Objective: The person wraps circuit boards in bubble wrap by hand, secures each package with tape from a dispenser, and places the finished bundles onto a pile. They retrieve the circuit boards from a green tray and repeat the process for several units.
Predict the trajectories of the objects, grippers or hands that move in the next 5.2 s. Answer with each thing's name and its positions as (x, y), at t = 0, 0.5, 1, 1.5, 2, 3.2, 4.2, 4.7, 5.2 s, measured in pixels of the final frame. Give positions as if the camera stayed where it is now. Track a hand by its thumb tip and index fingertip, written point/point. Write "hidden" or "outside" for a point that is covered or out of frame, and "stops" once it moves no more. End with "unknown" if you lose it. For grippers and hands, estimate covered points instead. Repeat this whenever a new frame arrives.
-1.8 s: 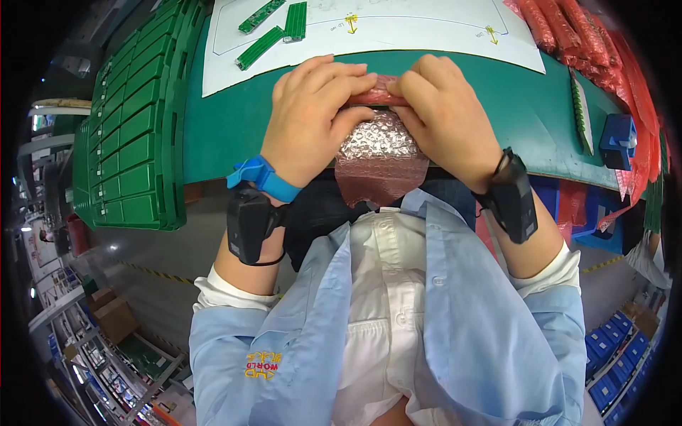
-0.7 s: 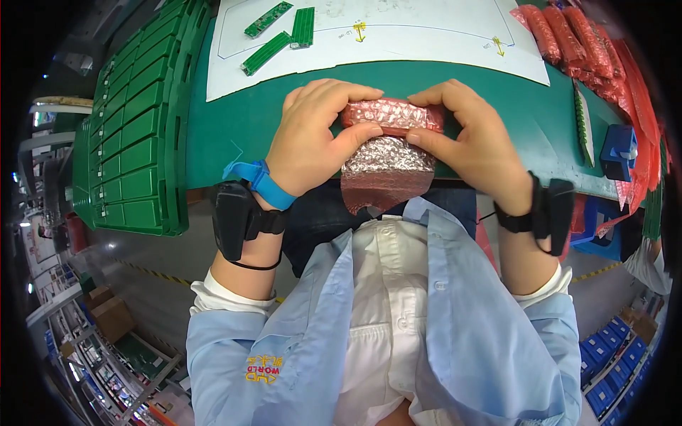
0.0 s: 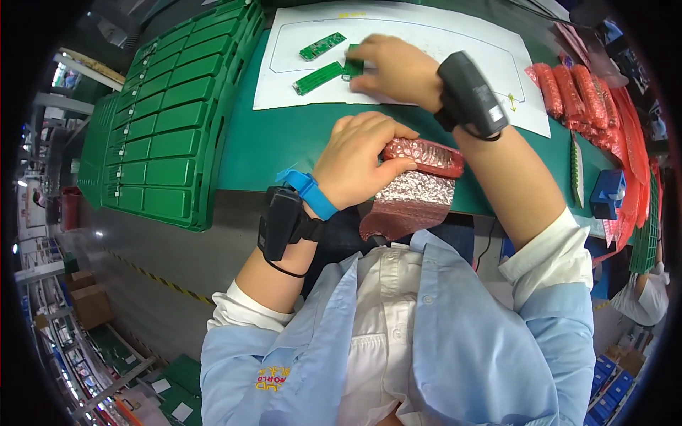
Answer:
green circuit board: (353, 62) (410, 96) (418, 152) (470, 110) (419, 151) (415, 156) hidden hidden hidden
left hand: (411, 164)/(409, 139) (409, 163)/(409, 128) (408, 166)/(408, 128) (409, 166)/(406, 118) (406, 167)/(406, 118) (404, 159)/(413, 127) (400, 162)/(407, 141) (400, 163)/(408, 154) (405, 171)/(403, 140)
right hand: (353, 65)/(353, 51) (445, 120)/(447, 113) (446, 176)/(438, 159) (478, 139)/(483, 97) (437, 171)/(428, 141) (434, 170)/(431, 147) (433, 164)/(437, 147) (443, 165)/(445, 130) (439, 169)/(437, 140)

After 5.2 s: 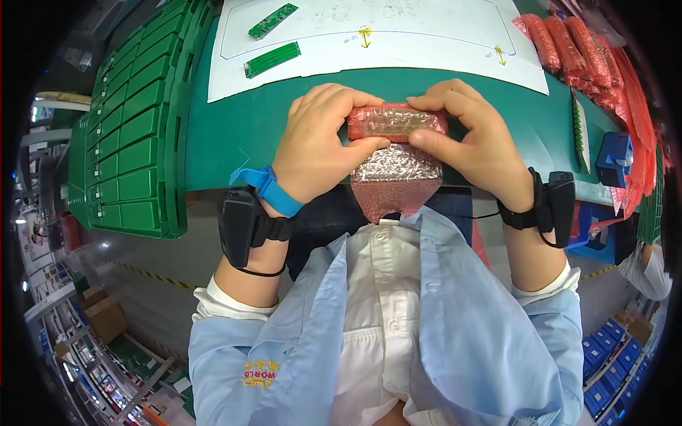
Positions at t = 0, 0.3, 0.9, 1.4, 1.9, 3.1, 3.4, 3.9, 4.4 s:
red bubble wrap bundle: (396, 133) (397, 134) (400, 131) (400, 133) (404, 152) (384, 149) (385, 150) (394, 139) (397, 133)
green circuit board: (273, 60) (273, 60) (270, 59) (307, 29) (413, 99) (395, 117) (394, 118) (397, 146) hidden
left hand: (381, 142)/(373, 107) (384, 138)/(375, 106) (388, 132)/(379, 103) (390, 133)/(378, 106) (390, 134)/(382, 105) (389, 138)/(376, 105) (387, 135)/(379, 108) (372, 150)/(376, 129) (375, 128)/(386, 101)
right hand: (419, 136)/(413, 103) (415, 134)/(412, 106) (296, 45)/(286, 27) (325, 48)/(295, 18) (408, 97)/(421, 59) (404, 121)/(411, 100) (400, 120)/(405, 102) (415, 145)/(399, 110) (413, 121)/(406, 98)

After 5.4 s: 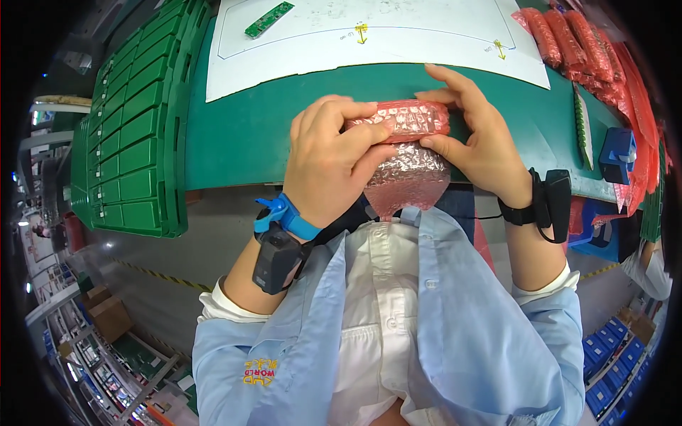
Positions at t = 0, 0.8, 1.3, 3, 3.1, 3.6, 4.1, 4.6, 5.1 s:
red bubble wrap bundle: (403, 128) (398, 129) (391, 130) (397, 129) (393, 127) (389, 99) (412, 101) (425, 109) (414, 99)
green circuit board: (270, 19) (270, 19) (279, 17) (390, 136) (391, 141) hidden hidden hidden hidden
left hand: (380, 146)/(384, 130) (340, 82)/(325, 33) (261, 27)/(259, 27) (384, 145)/(393, 110) (385, 146)/(388, 91) (377, 116)/(365, 71) (384, 118)/(381, 99) (389, 121)/(396, 105) (399, 128)/(389, 105)
right hand: (425, 142)/(425, 70) (419, 132)/(414, 102) (410, 133)/(407, 96) (405, 133)/(394, 98) (410, 140)/(391, 106) (407, 102)/(400, 81) (445, 173)/(430, 138) (439, 187)/(434, 178) (417, 63)/(422, 56)

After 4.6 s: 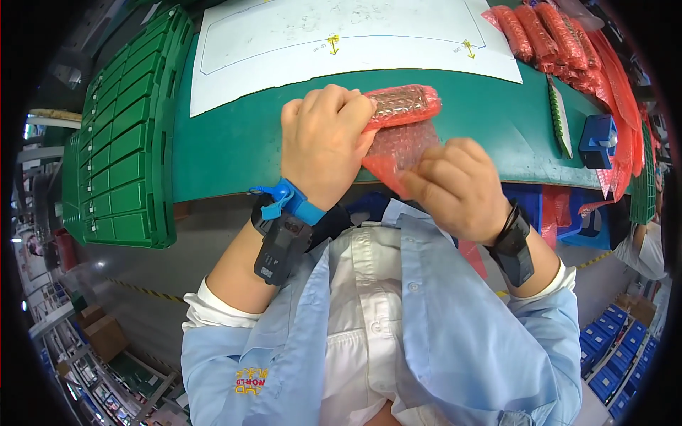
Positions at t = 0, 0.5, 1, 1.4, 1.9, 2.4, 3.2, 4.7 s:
red bubble wrap bundle: (396, 112) (386, 104) (391, 105) (378, 106) (377, 103) (392, 128) (396, 156) (398, 155)
left hand: (364, 127)/(369, 110) (373, 132)/(362, 111) (376, 122)/(363, 110) (362, 108)/(359, 99) (358, 96)/(354, 91) (375, 142)/(364, 128) (383, 162)/(364, 141) (392, 170)/(405, 133)
right hand: (415, 187)/(408, 177) (388, 69)/(392, 62) (392, 100)/(401, 84) (388, 106)/(398, 98) (388, 94)/(400, 84) (407, 123)/(414, 115) (413, 159)/(407, 129) (468, 147)/(467, 125)

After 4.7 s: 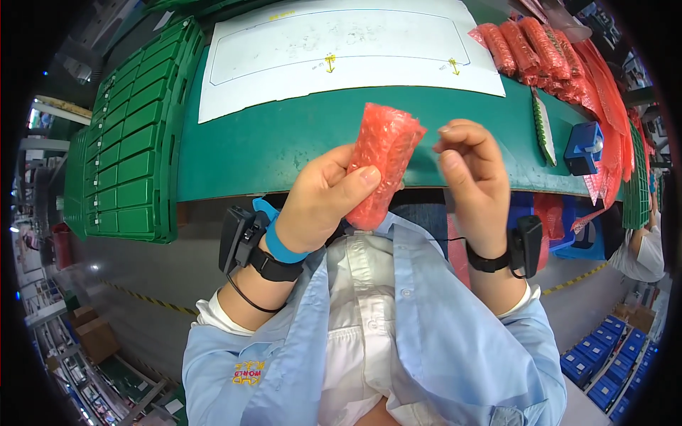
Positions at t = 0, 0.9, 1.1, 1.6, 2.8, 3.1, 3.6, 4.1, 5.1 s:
red bubble wrap bundle: (382, 163) (344, 130) (346, 133) (342, 130) (356, 129) (369, 135) (378, 140) (386, 161) (522, 56)
left hand: (374, 175)/(389, 144) (346, 134)/(345, 104) (348, 138)/(345, 108) (344, 136)/(346, 108) (355, 134)/(352, 105) (375, 141)/(368, 105) (381, 169)/(362, 108) (370, 176)/(388, 125) (353, 146)/(343, 98)
right hand: (446, 156)/(445, 135) (584, 141)/(582, 149) (591, 136)/(585, 143) (598, 139)/(597, 140) (514, 170)/(516, 171) (402, 188)/(412, 187) (390, 153)/(397, 155) (396, 168)/(401, 155) (514, 87)/(529, 64)

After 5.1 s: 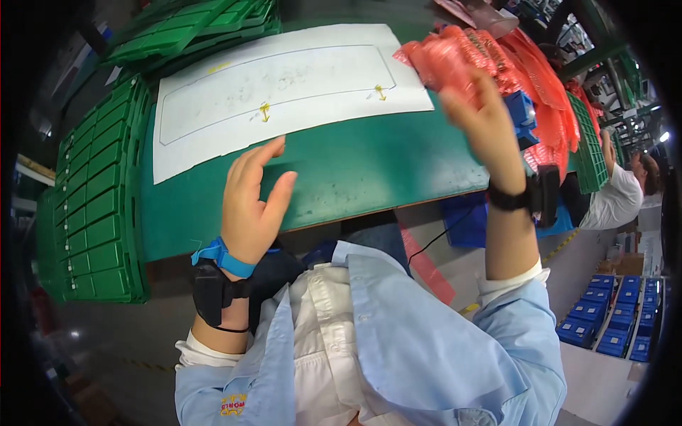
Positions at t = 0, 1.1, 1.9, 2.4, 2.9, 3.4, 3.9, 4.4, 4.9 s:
red bubble wrap bundle: (448, 66) (493, 40) stops
long red bubble wrap strip: hidden hidden hidden hidden (574, 39) (322, 124) (344, 161) (278, 183) (304, 172)
left hand: (298, 185)/(282, 141) (285, 179)/(284, 163) (303, 179)/(297, 158) (304, 178)/(301, 163) (300, 179)/(297, 165) (313, 212)/(283, 162) (333, 283)/(336, 274) (305, 241)/(309, 226) (310, 246)/(313, 212)
right hand: (442, 98)/(456, 72) (388, 119)/(385, 101) (504, 124)/(508, 114) (562, 95)/(547, 97) (614, 127)/(574, 56) (328, 340)/(278, 318) (410, 170)/(379, 162) (299, 247)/(275, 217) (337, 224)/(332, 206)

